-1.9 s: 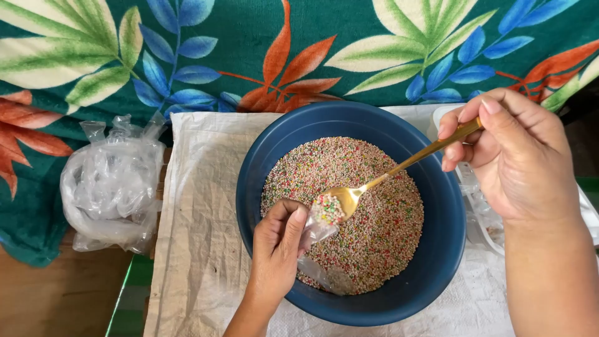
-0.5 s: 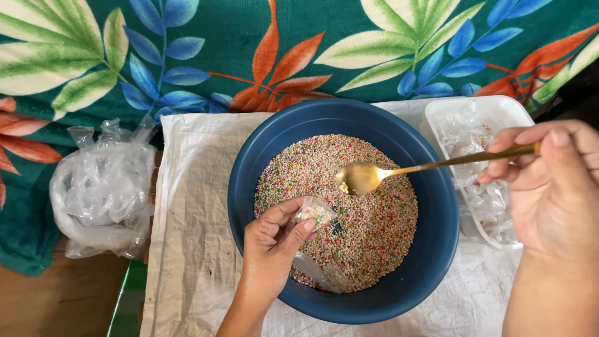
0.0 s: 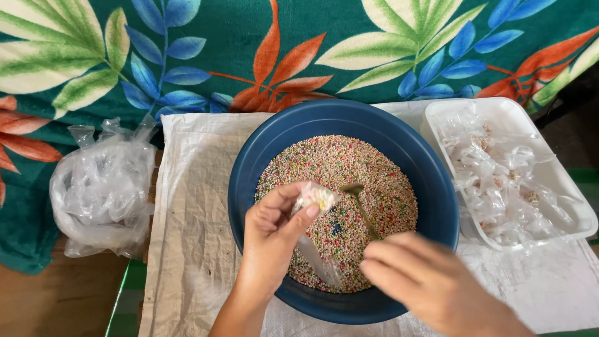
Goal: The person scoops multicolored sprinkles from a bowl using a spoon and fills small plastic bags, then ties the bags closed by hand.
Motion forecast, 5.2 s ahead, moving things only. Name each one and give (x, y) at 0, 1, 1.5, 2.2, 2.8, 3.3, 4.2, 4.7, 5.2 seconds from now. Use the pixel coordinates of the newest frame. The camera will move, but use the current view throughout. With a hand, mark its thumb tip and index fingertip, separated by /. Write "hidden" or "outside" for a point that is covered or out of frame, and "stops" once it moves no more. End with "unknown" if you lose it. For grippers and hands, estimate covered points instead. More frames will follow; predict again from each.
long gold spoon: (369, 225) (338, 246) stops
small clear plastic bag: (314, 239) (355, 192) (356, 184) (365, 183) (355, 189) (388, 167) (443, 122) (404, 141) (405, 158)
left hand: (316, 210)/(311, 186) (332, 212)/(313, 182) (302, 208)/(295, 189) (301, 208)/(297, 192) (368, 210)/(373, 194) (381, 212)/(394, 219) (336, 219)/(355, 200) (363, 218)/(382, 222) (359, 234)/(373, 255)
right hand: (382, 279)/(365, 264) (386, 165)/(385, 166) (399, 153)/(394, 157) (411, 161)/(407, 163) (386, 172)/(383, 174) (418, 94)/(387, 113) (472, 49)/(443, 79) (463, 41)/(438, 72) (457, 58)/(439, 87)

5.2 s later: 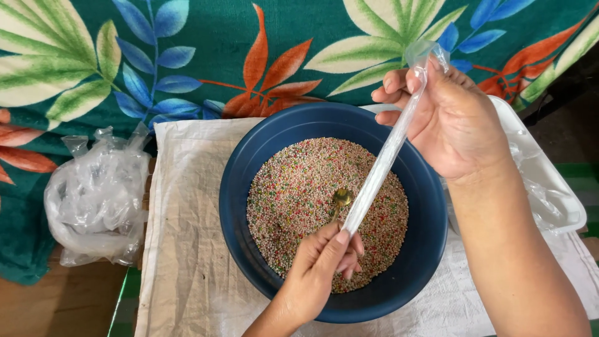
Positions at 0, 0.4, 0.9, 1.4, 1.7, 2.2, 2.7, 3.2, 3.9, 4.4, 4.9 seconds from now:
small clear plastic bag: (386, 157) (372, 154) (371, 223) (384, 229) (379, 242) (350, 247) (329, 213) (332, 211) (321, 213) (345, 230) (340, 229)
left hand: (345, 234)/(360, 254) (336, 233)/(339, 254) (328, 255)/(330, 284) (329, 262)/(321, 277) (350, 222)/(337, 222) (353, 239)/(352, 224) (334, 212)/(338, 213) (328, 224)/(326, 221) (330, 227)/(329, 221) (352, 242)/(344, 236) (344, 248)/(334, 244)
right hand: (429, 60)/(414, 88) (321, 238)/(298, 215) (408, 173)/(407, 205) (498, 130)/(498, 192) (507, 208)/(480, 274) (405, 189)/(410, 236) (327, 254)/(336, 244) (342, 228)/(346, 225) (339, 224)/(340, 222) (357, 230)/(357, 223) (353, 228)/(358, 237)

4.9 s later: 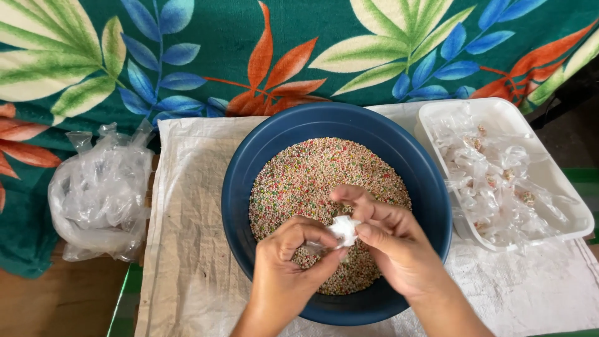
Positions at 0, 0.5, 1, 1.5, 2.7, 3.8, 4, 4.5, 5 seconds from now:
long gold spoon: (327, 230) (327, 230) (327, 230) (327, 230) (327, 230) (327, 230) (334, 231) (389, 155) (364, 175)
small clear plastic bag: (343, 231) (344, 232) (369, 254) (505, 108) hidden hidden hidden hidden hidden
small clear plastic bag: hidden hidden hidden hidden hidden (291, 235) (300, 247) (289, 246) (285, 257)
left hand: (346, 250)/(336, 246) (334, 254)/(331, 253) (359, 273)/(358, 274) (184, 253)/(173, 231) (118, 169)/(108, 157) (305, 211)/(300, 200) (319, 223)/(305, 196) (295, 217)/(294, 217) (305, 227)/(293, 217)
right hand: (357, 230)/(361, 239) (368, 220)/(365, 222) (388, 238)/(392, 250) (522, 97)/(521, 88) (343, 274)/(333, 258) (324, 273)/(318, 268) (323, 275)/(312, 266) (424, 135)/(410, 138) (419, 151)/(407, 153)

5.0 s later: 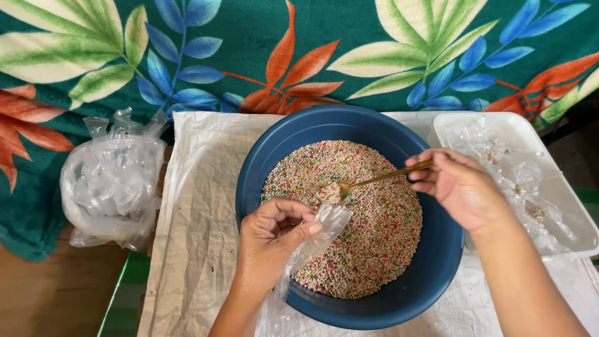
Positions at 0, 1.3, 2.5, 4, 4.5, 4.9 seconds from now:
long gold spoon: (382, 178) (515, 86) (355, 245) stops
small clear plastic bag: (299, 255) (322, 219) (382, 145) (443, 141) (364, 165) (428, 153)
left hand: (320, 226)/(309, 216) (364, 169)/(356, 147) (342, 200)/(348, 178) (368, 239)/(387, 230) (382, 183)/(379, 181) (368, 214)/(375, 235)
right hand: (435, 159)/(422, 159) outside/(587, 33) (397, 73)/(414, 74) (535, 8)/(545, 34) (380, 132)/(391, 138) (501, 56)/(523, 61)

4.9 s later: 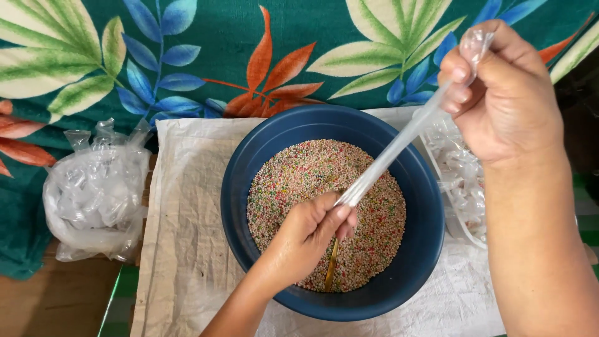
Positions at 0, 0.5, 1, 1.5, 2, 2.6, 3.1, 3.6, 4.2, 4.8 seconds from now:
small clear plastic bag: (398, 145) (389, 165) (388, 152) (379, 194) (378, 212) (336, 233) (352, 237) (337, 204) (328, 205) (336, 222)
left hand: (346, 208)/(354, 227) (322, 227)/(333, 261) (332, 223)/(349, 221) (322, 239)/(322, 265) (325, 252)/(312, 263) (354, 207)/(347, 211) (367, 238)/(362, 236) (343, 215)/(338, 209) (341, 223)/(341, 208) (331, 229)/(337, 210)
right hand: (457, 50)/(476, 54) (445, 80)/(460, 80) (330, 217)/(304, 221) (409, 152)/(405, 179) (502, 110)/(486, 167) (383, 251)/(395, 294) (413, 175)/(408, 218) (350, 222)/(351, 216) (344, 218)/(346, 209) (348, 233)/(350, 226)

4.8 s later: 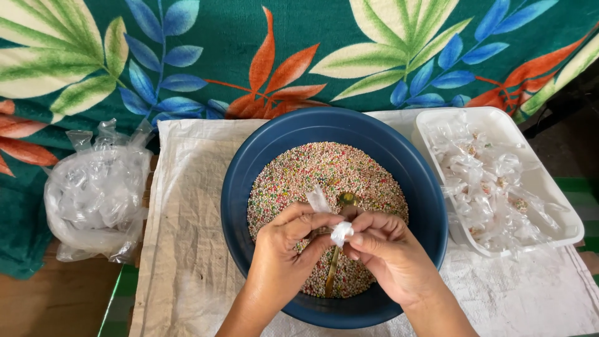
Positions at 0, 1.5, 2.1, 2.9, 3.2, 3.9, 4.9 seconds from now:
small clear plastic bag: (338, 227) (330, 244) (436, 158) hidden hidden hidden hidden
small clear plastic bag: hidden hidden hidden hidden (116, 134) (305, 186) (290, 227)
left hand: (333, 235)/(340, 216) (327, 250)/(332, 238) (310, 257)/(301, 213) (131, 161)/(105, 160) (121, 138)/(122, 138) (318, 241)/(330, 240) (275, 197)/(278, 193)
right hand: (351, 239)/(353, 232) (341, 253)/(344, 258) (464, 159)/(467, 163) (345, 266)/(337, 249) (343, 268)/(332, 250) (347, 177)/(298, 184) (350, 250)/(326, 249)

